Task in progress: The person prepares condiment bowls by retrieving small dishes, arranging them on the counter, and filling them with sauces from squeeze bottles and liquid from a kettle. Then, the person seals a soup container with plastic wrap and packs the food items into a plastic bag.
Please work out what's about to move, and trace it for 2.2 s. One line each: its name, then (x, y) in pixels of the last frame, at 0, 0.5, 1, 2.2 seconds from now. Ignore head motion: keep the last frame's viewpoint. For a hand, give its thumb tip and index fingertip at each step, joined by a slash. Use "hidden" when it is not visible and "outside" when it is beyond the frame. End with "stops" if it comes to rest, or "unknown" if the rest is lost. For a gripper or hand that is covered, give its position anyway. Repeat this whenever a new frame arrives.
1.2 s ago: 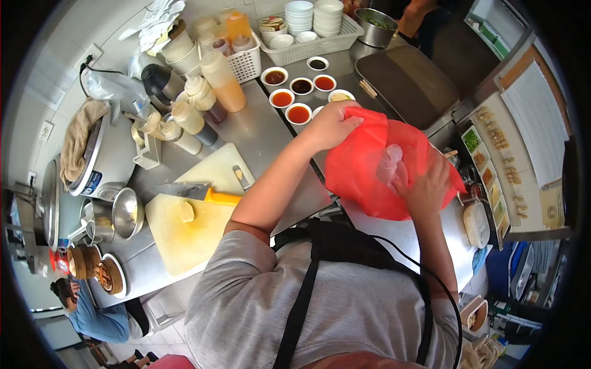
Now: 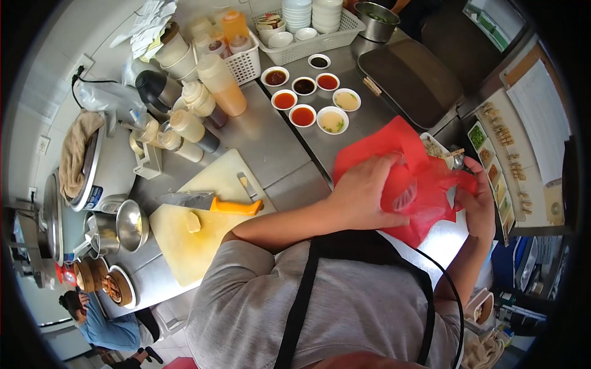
red plastic bag: (404, 180) (428, 169) (437, 176) (406, 185)
left hand: (397, 207)/(396, 157) (397, 112)/(410, 116) (405, 177)/(415, 177) (396, 191)/(396, 177)
right hand: (463, 193)/(470, 157) (507, 169)/(500, 138) (482, 129)/(480, 124) (499, 133)/(497, 130)

